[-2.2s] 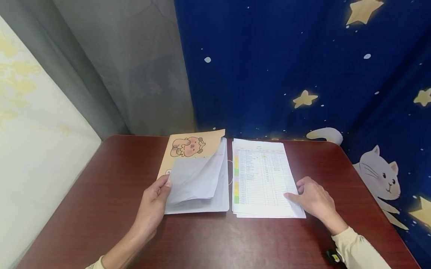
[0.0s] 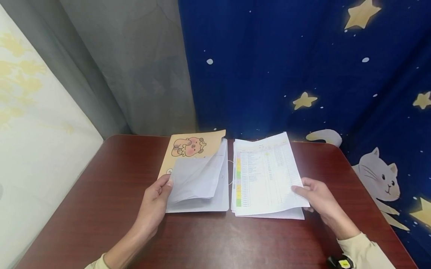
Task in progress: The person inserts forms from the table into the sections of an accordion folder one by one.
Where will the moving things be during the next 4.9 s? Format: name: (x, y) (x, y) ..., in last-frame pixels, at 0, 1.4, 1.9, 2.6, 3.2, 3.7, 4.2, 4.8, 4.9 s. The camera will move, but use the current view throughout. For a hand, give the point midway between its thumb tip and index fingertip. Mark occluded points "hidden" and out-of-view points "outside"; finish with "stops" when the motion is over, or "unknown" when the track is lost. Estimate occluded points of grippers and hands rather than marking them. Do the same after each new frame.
printed form with yellow and green margin: (267, 175) (257, 166) (247, 166) (232, 165) (220, 167) (214, 168) (209, 170) (203, 171) (201, 171)
right hand: (289, 187) (275, 179) (266, 181) (253, 177) (238, 178) (233, 177) (227, 176) (219, 179) (217, 179)

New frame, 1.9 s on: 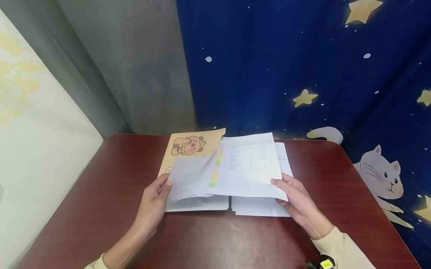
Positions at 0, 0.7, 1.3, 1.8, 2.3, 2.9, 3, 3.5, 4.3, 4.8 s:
printed form with yellow and green margin: (247, 164) (232, 163) (219, 166) (214, 166) (209, 168) (203, 170) (201, 170) (196, 171) stops
right hand: (266, 179) (253, 176) (238, 176) (233, 176) (227, 175) (219, 177) (217, 178) (210, 181) stops

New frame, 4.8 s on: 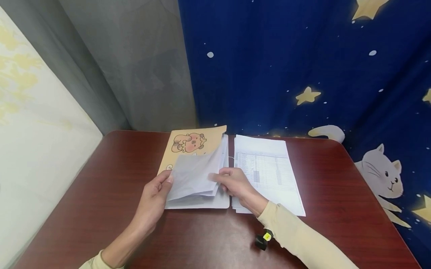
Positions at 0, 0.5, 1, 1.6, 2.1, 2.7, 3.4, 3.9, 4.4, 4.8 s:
right hand: (210, 180) (221, 177) (231, 183) (265, 192) (284, 196) (292, 191) stops

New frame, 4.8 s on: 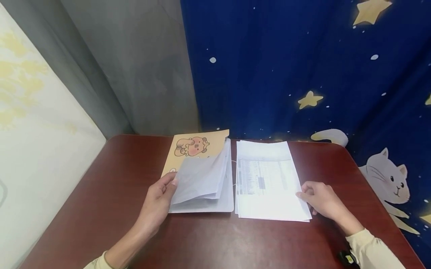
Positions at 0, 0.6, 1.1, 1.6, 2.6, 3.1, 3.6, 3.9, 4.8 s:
white form with dark gray block: (271, 178) (271, 176) (276, 166) (262, 165) (249, 170) (248, 171) (241, 171) (237, 167) (222, 169)
right hand: (296, 195) (297, 195) (301, 192) (288, 192) (273, 195) (271, 196) (263, 192) (258, 187) (241, 183)

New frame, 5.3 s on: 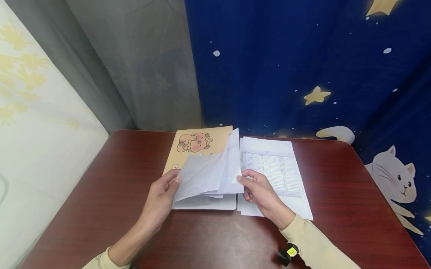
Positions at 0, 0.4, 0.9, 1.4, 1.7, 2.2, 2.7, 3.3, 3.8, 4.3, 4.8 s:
white form with dark gray block: (213, 168) (207, 170) (202, 171) (201, 171) hidden hidden hidden hidden hidden hidden hidden
right hand: (233, 180) (227, 181) (219, 182) (218, 183) (221, 179) (246, 189) (274, 196) (298, 201) (302, 206) stops

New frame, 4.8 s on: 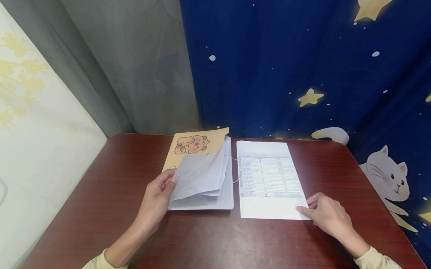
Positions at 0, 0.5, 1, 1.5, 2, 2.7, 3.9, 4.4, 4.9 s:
white form with gray-bordered table: (272, 177) (273, 176) (275, 176) (277, 174) (275, 168) (260, 167) (242, 159) (236, 164) (224, 164)
right hand: (301, 207) (303, 208) (306, 205) (306, 199) (306, 196) (292, 194) (269, 185) (261, 191) (257, 189)

